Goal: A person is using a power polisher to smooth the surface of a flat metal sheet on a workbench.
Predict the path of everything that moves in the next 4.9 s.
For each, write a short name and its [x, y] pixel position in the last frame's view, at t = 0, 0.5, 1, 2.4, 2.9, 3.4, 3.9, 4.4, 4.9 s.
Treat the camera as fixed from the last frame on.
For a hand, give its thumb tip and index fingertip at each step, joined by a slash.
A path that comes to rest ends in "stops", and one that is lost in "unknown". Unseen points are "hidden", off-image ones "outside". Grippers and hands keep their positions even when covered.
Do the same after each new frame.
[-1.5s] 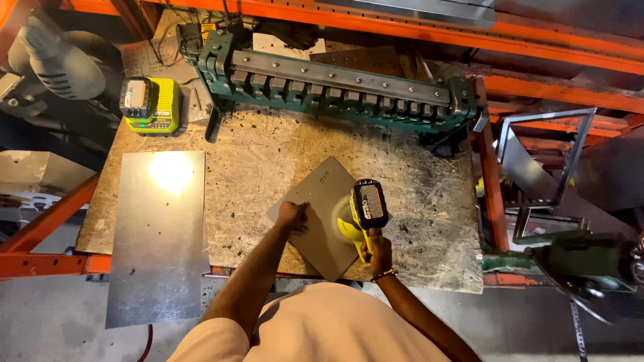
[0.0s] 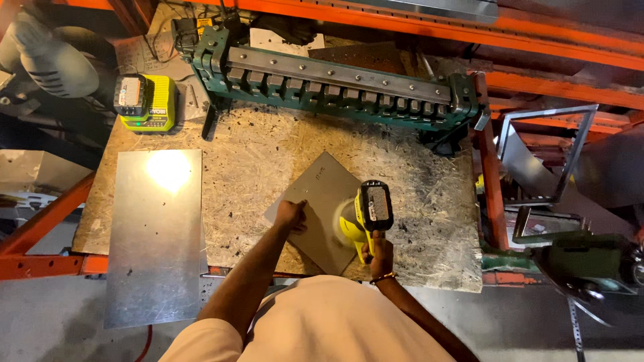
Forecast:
yellow and black power polisher: [367, 216] [357, 196] [354, 221] [372, 205] [364, 199] [369, 209] [345, 229] [369, 237] [369, 227]
left hand: [307, 201]/[306, 220] [305, 202]/[306, 221] [308, 202]/[307, 221] [322, 228]/[319, 201] [323, 231]/[317, 202] [323, 229]/[316, 201] [320, 223]/[316, 199] [319, 221]/[315, 198] [325, 234]/[315, 199]
right hand: [374, 229]/[363, 248] [365, 207]/[356, 228] [363, 234]/[355, 254] [380, 213]/[368, 236] [370, 208]/[361, 229] [377, 219]/[366, 241] [354, 241]/[350, 265] [376, 252]/[364, 271] [375, 242]/[364, 263]

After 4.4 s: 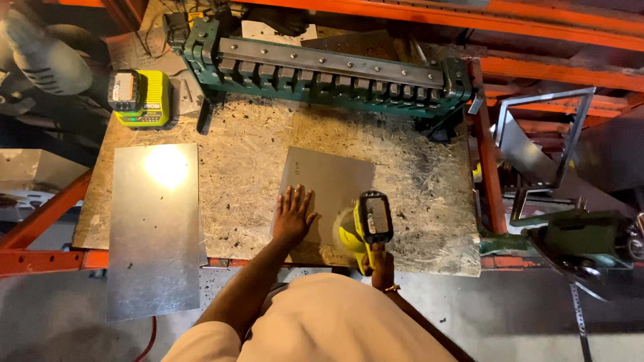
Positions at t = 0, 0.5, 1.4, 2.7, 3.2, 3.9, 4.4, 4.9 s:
yellow and black power polisher: [366, 227] [367, 217] [362, 192] [365, 205] [366, 207] [354, 209] [344, 208] [359, 193]
small square dull metal sheet: [324, 201] [324, 200] [321, 205] [312, 207] [314, 207] [315, 218] stops
left hand: [316, 213]/[311, 190] [323, 225]/[311, 191] [323, 244]/[309, 201] [319, 210]/[314, 194] [338, 235]/[307, 202] [327, 258]/[313, 209] [321, 256]/[312, 210] [318, 255]/[312, 207]
right hand: [374, 242]/[363, 261] [372, 231]/[363, 253] [367, 201]/[359, 223] [372, 219]/[364, 235] [377, 219]/[368, 236] [367, 222]/[361, 244] [356, 222]/[352, 243] [369, 203]/[359, 225]

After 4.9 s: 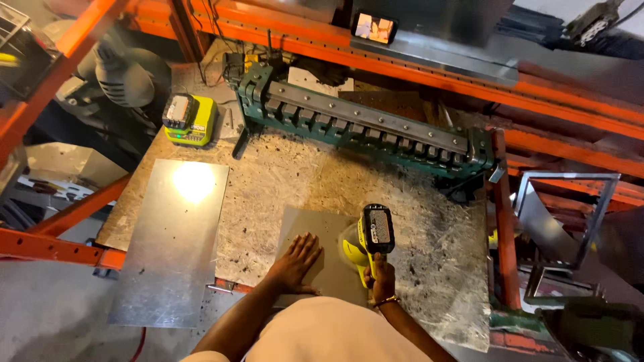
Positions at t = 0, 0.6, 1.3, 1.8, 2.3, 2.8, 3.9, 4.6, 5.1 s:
yellow and black power polisher: [370, 239] [365, 235] [368, 228] [359, 237] [368, 241] [358, 245] [353, 248] [368, 246] [363, 244]
small square dull metal sheet: [322, 256] [320, 255] [321, 256] [319, 255] [320, 255] [319, 254] [313, 254] [311, 251] [309, 245]
left hand: [321, 296]/[323, 246] [316, 294]/[321, 245] [317, 291]/[320, 243] [318, 290]/[320, 242] [316, 290]/[320, 241] [316, 283]/[323, 244] [325, 286]/[316, 238] [310, 282]/[319, 234] [309, 246]/[298, 225]
right hand: [379, 251]/[366, 272] [372, 244]/[362, 268] [377, 238]/[366, 260] [367, 247]/[358, 267] [378, 251]/[365, 274] [365, 258]/[357, 281] [359, 261]/[353, 282] [377, 261]/[369, 278] [371, 259]/[362, 279]

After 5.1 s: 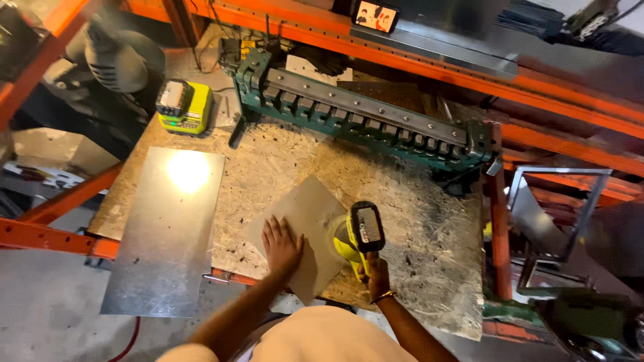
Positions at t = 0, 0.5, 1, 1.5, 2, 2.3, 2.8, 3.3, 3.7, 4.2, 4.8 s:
yellow and black power polisher: [360, 235] [362, 223] [344, 209] [334, 199] [334, 218] [343, 225] [345, 218] [351, 206] [343, 205] [353, 220] [348, 247]
small square dull metal sheet: [306, 236] [305, 241] [306, 242] [310, 245] stops
left hand: [306, 238]/[294, 216] [318, 258]/[284, 224] [317, 263]/[288, 222] [317, 266]/[293, 222] [316, 264]/[294, 221] [315, 267]/[296, 221] [317, 271]/[299, 223] [316, 271]/[300, 223] [315, 270]/[301, 223] [315, 267]/[300, 222] [316, 261]/[298, 222]
right hand: [368, 250]/[359, 270] [372, 234]/[362, 254] [356, 219]/[350, 240] [345, 209]/[343, 221] [345, 231]/[347, 227] [356, 237]/[348, 250] [356, 230]/[351, 251] [359, 216]/[351, 239] [352, 212]/[348, 235] [364, 230]/[356, 252] [359, 262]/[352, 282]

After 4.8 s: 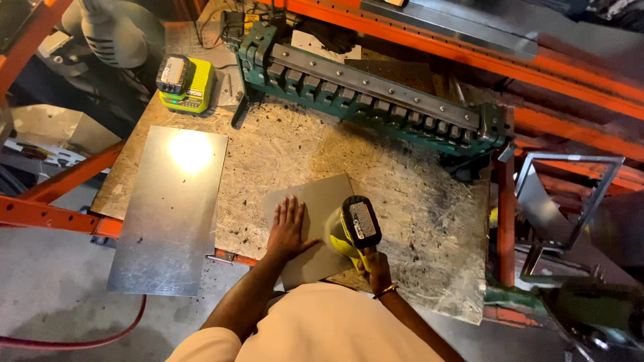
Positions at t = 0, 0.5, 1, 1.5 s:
yellow and black power polisher: [354, 230] [369, 234] [359, 237] [357, 238]
left hand: [322, 244]/[304, 204] [324, 228]/[294, 202] [311, 250]/[319, 209] [321, 230]/[314, 205]

